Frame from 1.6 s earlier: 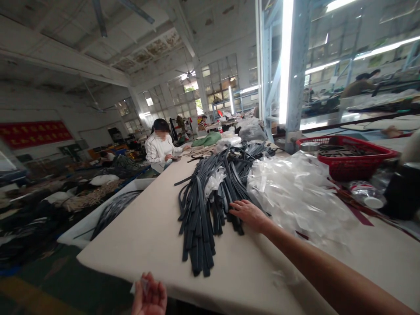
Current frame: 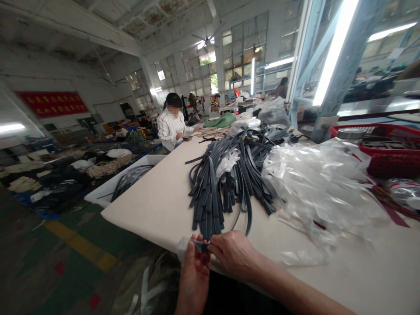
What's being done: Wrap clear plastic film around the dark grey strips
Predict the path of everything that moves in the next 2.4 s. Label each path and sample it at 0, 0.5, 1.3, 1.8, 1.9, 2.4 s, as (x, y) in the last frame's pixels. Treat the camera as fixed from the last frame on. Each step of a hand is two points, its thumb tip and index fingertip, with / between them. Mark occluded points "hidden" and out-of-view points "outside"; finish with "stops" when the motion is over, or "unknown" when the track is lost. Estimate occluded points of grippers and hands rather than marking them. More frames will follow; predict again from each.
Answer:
dark grey strip: (217, 247) (201, 242) (192, 269) (202, 271) (200, 271) (211, 261)
clear plastic film sleeve: (187, 247) (163, 251) (145, 249) (168, 257) (177, 261) (183, 261)
left hand: (195, 245)/(195, 239) (183, 247)/(182, 239) (160, 265)/(160, 254) (182, 263)/(180, 253) (188, 263)/(189, 255) (179, 260)/(179, 250)
right hand: (209, 248)/(216, 256) (208, 240)/(199, 232) (221, 277)/(205, 254) (220, 275)/(202, 256) (215, 272)/(199, 259) (233, 281)/(215, 250)

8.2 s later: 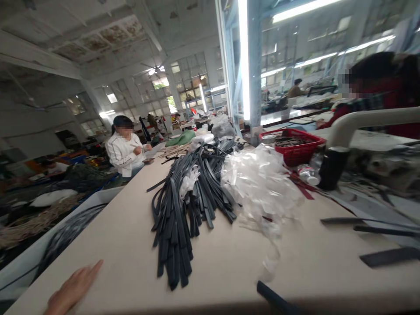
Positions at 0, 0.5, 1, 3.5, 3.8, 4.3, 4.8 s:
dark grey strip: hidden hidden hidden (228, 278) (224, 278) (213, 284) (194, 290)
clear plastic film sleeve: (270, 258) (270, 258) (270, 257) outside (168, 279) (177, 287) (150, 297)

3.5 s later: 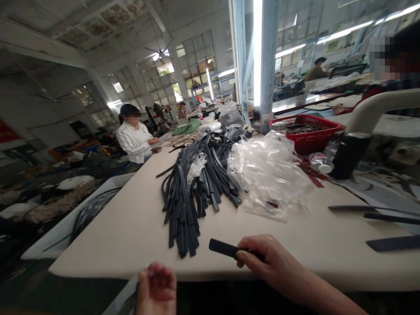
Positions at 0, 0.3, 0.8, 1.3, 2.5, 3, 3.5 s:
dark grey strip: (233, 251) (229, 251) (219, 256) (201, 259) (195, 269) (195, 310) (192, 298)
clear plastic film sleeve: (125, 295) (179, 249) (187, 256) (164, 262) (145, 262) (149, 286) (153, 311)
left hand: (143, 271)/(148, 271) (183, 247)/(184, 242) (197, 253)/(199, 247) (193, 258)/(192, 251) (188, 273)/(186, 262) unknown
right hand: (238, 255)/(240, 269) (231, 253)/(237, 266) (219, 258)/(222, 269) (220, 259)/(206, 249) (223, 256)/(207, 245) (226, 275)/(209, 265) (217, 288)/(200, 282)

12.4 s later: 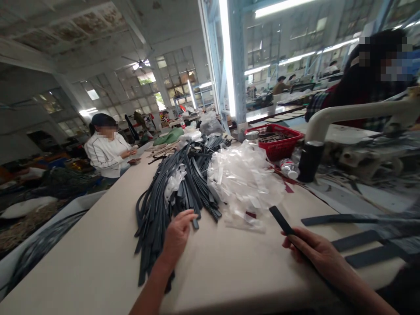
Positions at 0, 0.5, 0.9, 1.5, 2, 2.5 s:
dark grey strip: (292, 234) (293, 237) (266, 267) (219, 255) (218, 244) (245, 259)
clear plastic film sleeve: (244, 225) (243, 221) (231, 261) (225, 279) (231, 283) (199, 243)
left hand: (190, 222)/(197, 220) (235, 227)/(237, 230) (226, 282)/(227, 288) (220, 293)/(221, 276) outside (207, 259)/(209, 262)
right hand: (288, 235)/(283, 239) (289, 234)/(283, 239) (262, 266)/(248, 265) (222, 264)/(217, 266) (223, 251)/(218, 252) (248, 265)/(249, 278)

